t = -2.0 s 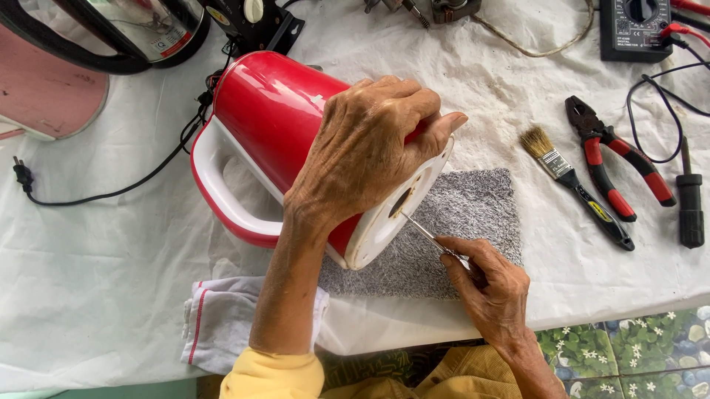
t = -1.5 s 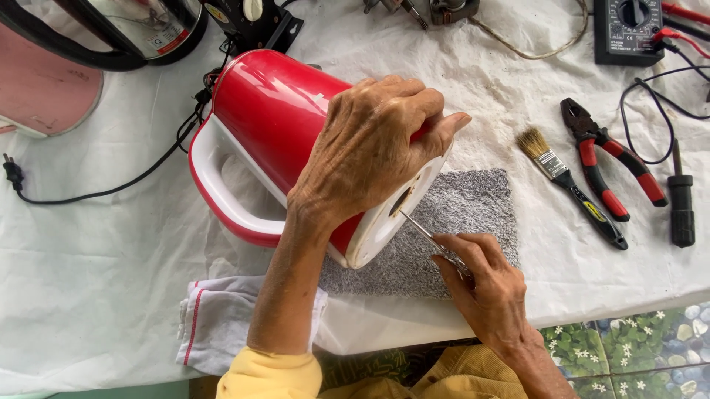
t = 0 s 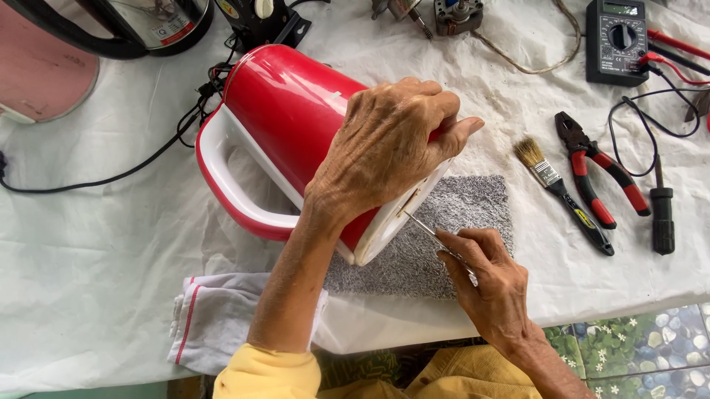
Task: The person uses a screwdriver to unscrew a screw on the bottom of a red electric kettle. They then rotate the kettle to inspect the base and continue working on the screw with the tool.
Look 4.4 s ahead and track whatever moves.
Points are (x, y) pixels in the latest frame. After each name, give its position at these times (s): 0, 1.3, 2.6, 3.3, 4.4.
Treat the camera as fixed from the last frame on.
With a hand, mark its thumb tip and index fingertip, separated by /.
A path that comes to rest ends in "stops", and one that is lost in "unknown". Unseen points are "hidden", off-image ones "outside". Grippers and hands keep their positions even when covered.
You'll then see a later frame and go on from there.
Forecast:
right hand: (441, 255)/(440, 234) (429, 267)/(433, 245) (446, 260)/(438, 235) (433, 262)/(443, 243) (438, 266)/(439, 249)

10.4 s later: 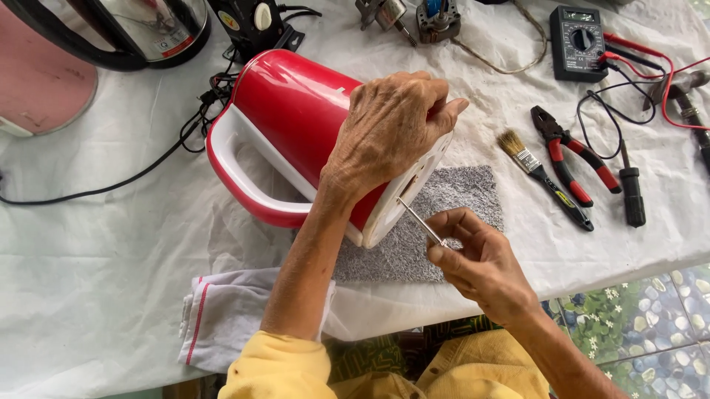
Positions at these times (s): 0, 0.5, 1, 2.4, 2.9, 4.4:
red electric kettle: (319, 144) (318, 143) (328, 146) (343, 144) stops
thin clear-handled screwdriver: (437, 238) (436, 243) (453, 222) (461, 205) stops
right hand: (433, 251)/(431, 231) (440, 241)/(433, 231) (456, 232)/(453, 222) (458, 215)/(457, 202) (461, 212)/(458, 201) (453, 220)/(456, 205)

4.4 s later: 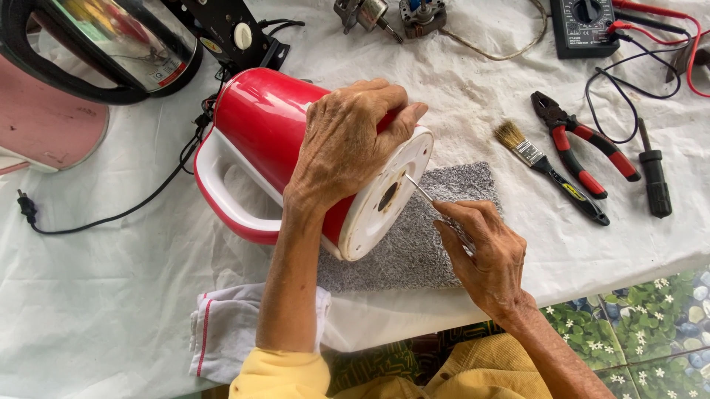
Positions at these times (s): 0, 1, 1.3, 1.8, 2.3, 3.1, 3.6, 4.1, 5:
thin clear-handled screwdriver: (442, 211) (444, 205) (447, 204) (447, 203) (446, 203) (445, 207) (446, 213) (443, 212) (447, 144)
right hand: (438, 224)/(437, 208) (440, 216)/(443, 195) (443, 216)/(445, 200) (439, 217)/(451, 201) (443, 210)/(441, 197) (435, 219)/(437, 197) (444, 206)/(436, 200) (437, 212)/(430, 199) (443, 152)/(438, 131)

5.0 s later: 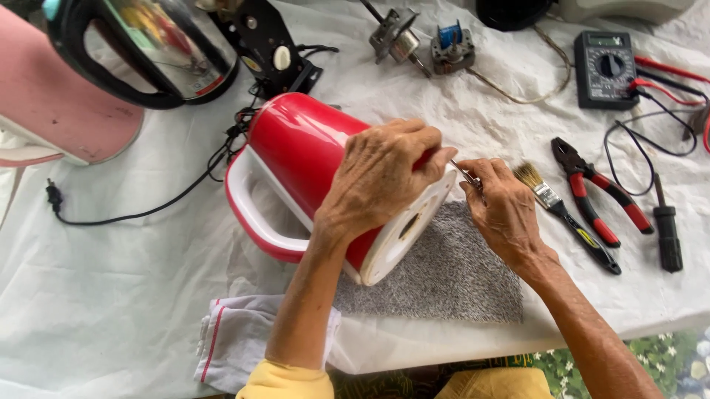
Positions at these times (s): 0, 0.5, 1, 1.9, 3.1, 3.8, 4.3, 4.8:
red electric kettle: (333, 185) (325, 190) (323, 193) (329, 199) (330, 214) (336, 218) (330, 215) (328, 212)
thin clear-handled screwdriver: (469, 177) hidden hidden hidden (470, 192) stops
left hand: (447, 150)/(430, 163) (447, 155)/(429, 168) (445, 157)/(427, 168) (444, 156)/(427, 162) (407, 162)/(393, 175) (390, 209)/(382, 182) (340, 271)/(328, 229) (336, 302)/(307, 249)
right hand: (464, 185)/(461, 165) (459, 183)/(461, 181) (451, 198)/(445, 196) (440, 211)/(429, 181) (437, 218)/(417, 184) (438, 217)/(417, 186) (435, 218)/(413, 184) (435, 216)/(418, 172)

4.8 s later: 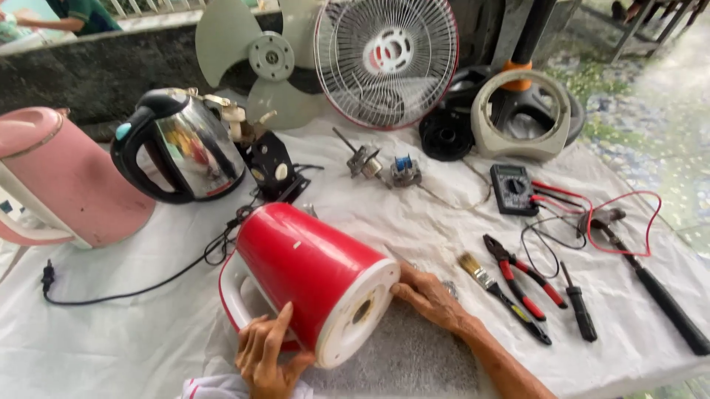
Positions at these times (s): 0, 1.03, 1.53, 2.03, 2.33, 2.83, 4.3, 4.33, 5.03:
left hand: (311, 358)/(288, 312) (311, 350)/(277, 305) (300, 335)/(274, 298) (269, 294)/(279, 320) (268, 293)/(279, 321) (288, 337)/(269, 298) (309, 346)/(280, 301) stops
right hand: (394, 287)/(381, 253) (396, 285)/(379, 262) (396, 282)/(380, 270) (395, 285)/(381, 274) (396, 284)/(380, 272) (397, 283)/(380, 268) (395, 283)/(379, 261) stops

